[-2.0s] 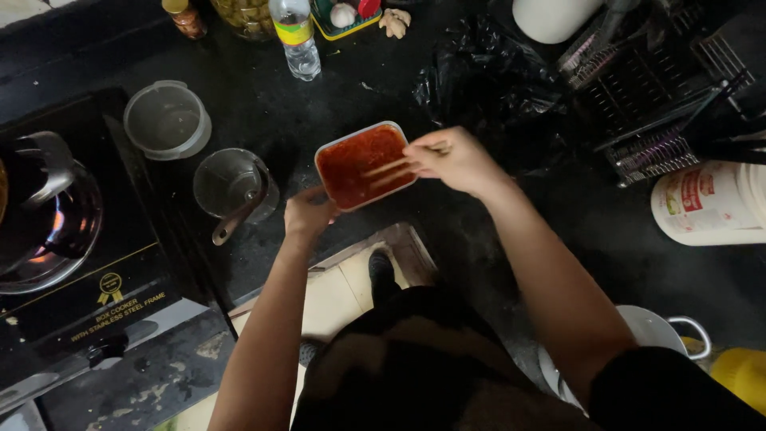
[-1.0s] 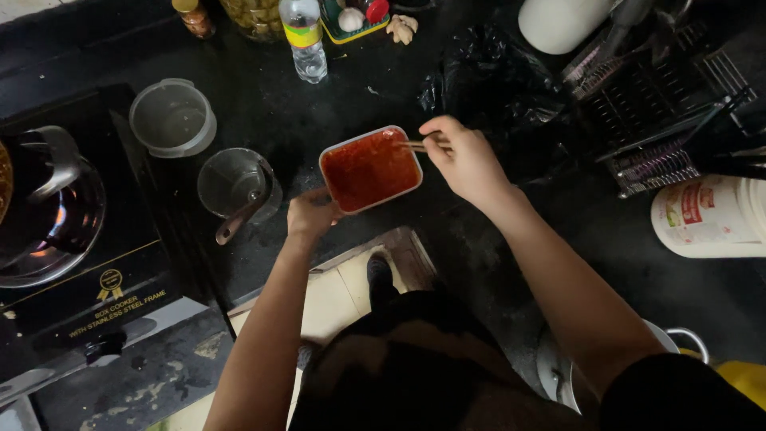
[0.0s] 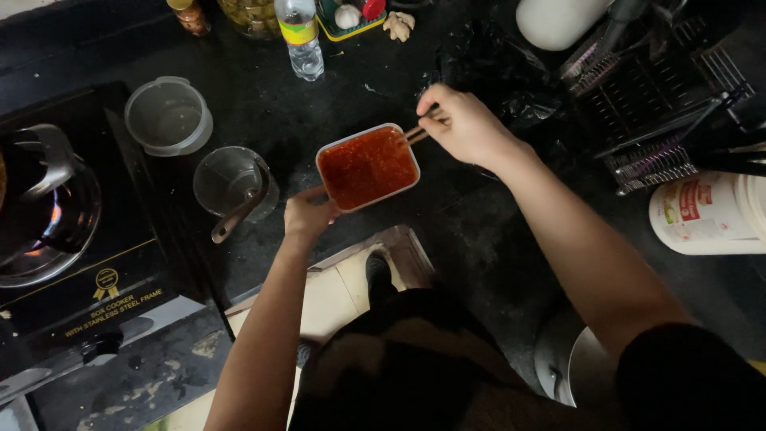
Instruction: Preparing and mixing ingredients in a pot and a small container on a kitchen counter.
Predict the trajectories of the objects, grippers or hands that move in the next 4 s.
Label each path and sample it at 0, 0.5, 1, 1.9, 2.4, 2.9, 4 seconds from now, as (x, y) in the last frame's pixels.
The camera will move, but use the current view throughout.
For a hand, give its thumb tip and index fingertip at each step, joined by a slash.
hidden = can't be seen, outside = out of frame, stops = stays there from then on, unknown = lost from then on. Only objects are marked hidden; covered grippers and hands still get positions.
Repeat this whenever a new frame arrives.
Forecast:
pair of wooden chopsticks: (425, 131) (404, 177) (412, 150) (416, 153) (386, 180) (425, 161) (426, 174)
right hand: (424, 120)/(425, 109) (402, 166)/(399, 165) (413, 144)/(415, 140) (418, 145)/(419, 137) (382, 172)/(384, 167) (430, 153)/(431, 146) (430, 164)/(429, 158)

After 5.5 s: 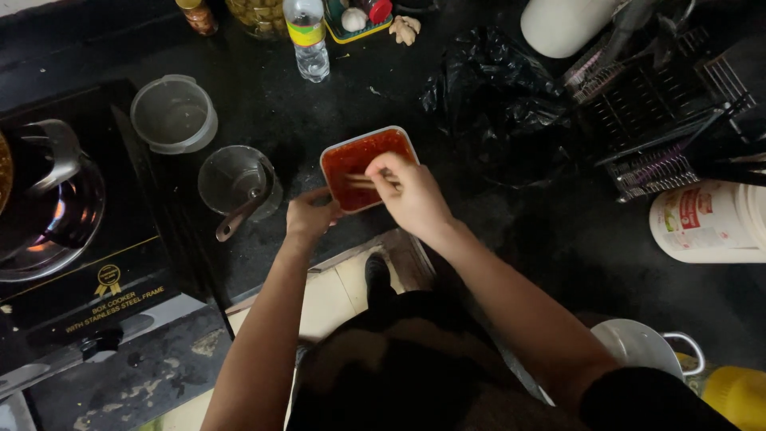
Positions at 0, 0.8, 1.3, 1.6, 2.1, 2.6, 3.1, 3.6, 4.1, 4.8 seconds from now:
pair of wooden chopsticks: (378, 182) (389, 188) (425, 161) (389, 188) (428, 158) (376, 172) (434, 169) (460, 176) (403, 137) outside
left hand: (338, 202)/(333, 191) (338, 203)/(333, 193) (336, 205)/(330, 195) (340, 203)/(333, 195) (336, 205)/(332, 195) (335, 207)/(330, 196) (340, 211)/(338, 207) (291, 275)/(290, 257) (181, 332)/(193, 303) outside/(35, 410)
right hand: (374, 176)/(372, 172) (383, 178)/(382, 174) (427, 152)/(424, 145) (385, 179)/(383, 176) (431, 149)/(428, 143) (380, 164)/(377, 157) (473, 160)/(465, 147) (524, 185)/(512, 185) (468, 185)/(454, 170) outside

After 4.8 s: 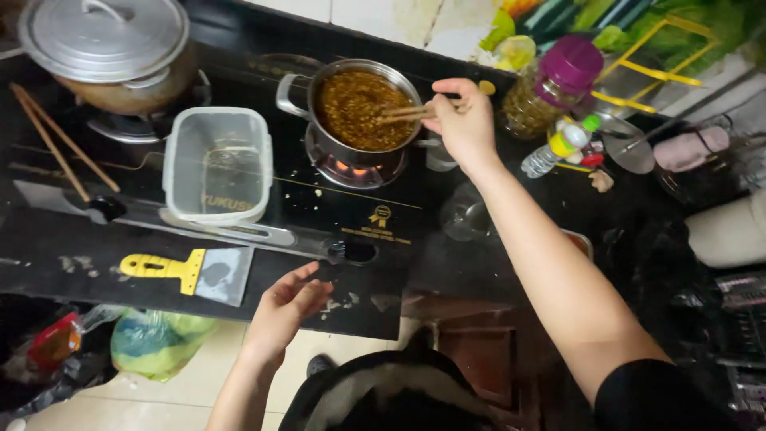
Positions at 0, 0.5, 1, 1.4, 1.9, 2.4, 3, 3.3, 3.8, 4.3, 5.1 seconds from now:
pair of wooden chopsticks: (419, 113) (409, 114) (404, 115) (422, 126) (371, 164) (192, 220) (140, 292) hidden hidden hidden hidden
left hand: (315, 284)/(318, 266) (298, 291)/(301, 271) (296, 294)/(298, 275) (300, 294)/(302, 275) (295, 319)/(293, 299) (245, 410)/(239, 383) outside outside unknown
right hand: (432, 99)/(432, 90) (427, 92)/(422, 84) (421, 95)/(417, 86) (448, 128)/(446, 121) (387, 204)/(384, 190) (223, 224)/(215, 215) (64, 391)/(61, 352) outside outside unknown

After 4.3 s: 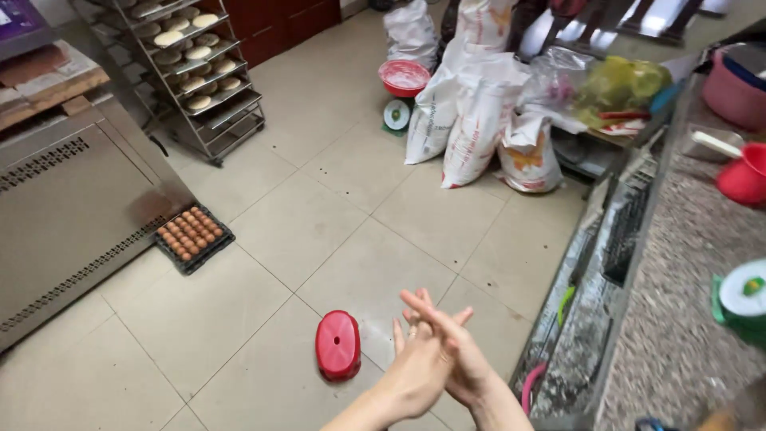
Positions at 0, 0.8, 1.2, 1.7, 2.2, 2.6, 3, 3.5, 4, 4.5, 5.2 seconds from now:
red plastic scoop with white handle: (744, 171) (744, 171) (744, 171) (716, 163) outside outside outside outside outside hidden hidden
left hand: (461, 341)/(466, 306) (485, 124)/(502, 150) (577, 140)/(583, 157) (656, 141)/(643, 153) (700, 184)/(689, 182) (744, 219)/(744, 232) outside/(573, 424) outside outside unknown
right hand: (433, 311)/(405, 298) (566, 267)/(552, 264) (631, 267)/(626, 266) (660, 260)/(654, 264) (593, 275)/(595, 282) (521, 336)/(524, 343) (386, 401)/(397, 414) outside outside unknown

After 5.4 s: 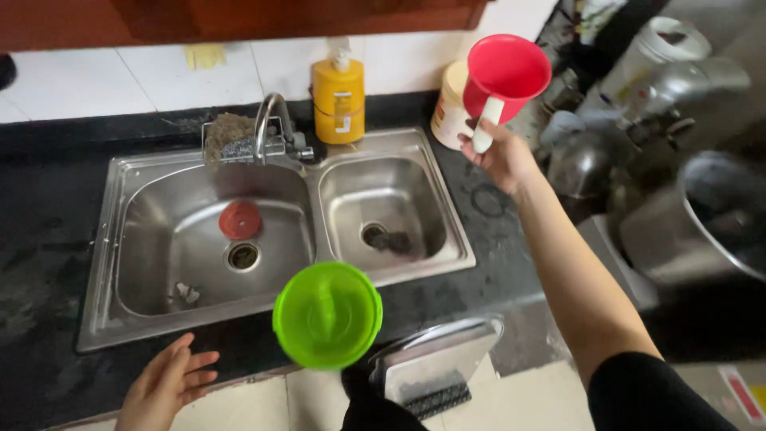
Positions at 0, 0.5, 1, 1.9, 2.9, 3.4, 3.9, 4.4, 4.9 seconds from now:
red plastic scoop with white handle: (505, 80) (425, 129) hidden hidden hidden hidden hidden hidden hidden
green plastic colander: (327, 315) (320, 351) (262, 312) outside hidden hidden hidden hidden hidden
left hand: (183, 352)/(193, 339) (295, 384)/(273, 381) (246, 342)/(233, 357) outside unknown
right hand: (481, 121)/(465, 123) (409, 134)/(403, 140) (296, 262)/(291, 264) outside outside outside unknown

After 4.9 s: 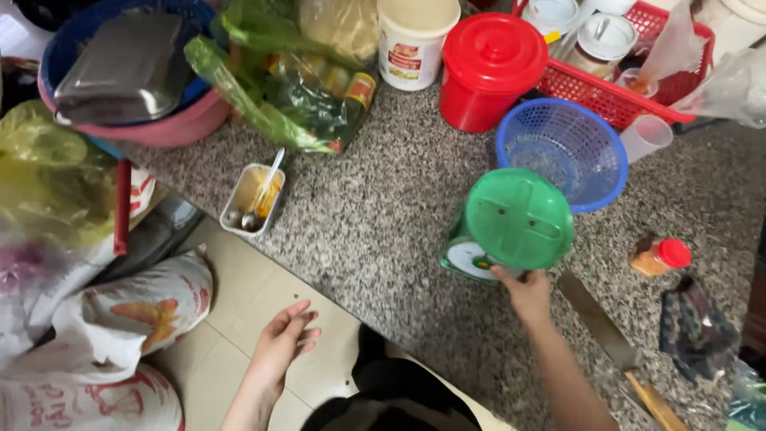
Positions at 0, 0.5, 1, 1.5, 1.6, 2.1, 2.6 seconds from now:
green kitchen scale: (509, 230) (465, 179) (465, 179) (465, 179) hidden hidden hidden
blue plastic colander: (563, 153) (570, 139) outside outside outside outside outside
left hand: (300, 318)/(307, 307) (348, 278)/(356, 270) (421, 344)/(428, 338) outside outside outside (757, 329)/(702, 296)
right hand: (498, 267)/(514, 250) (573, 191)/(562, 195) outside outside outside outside outside

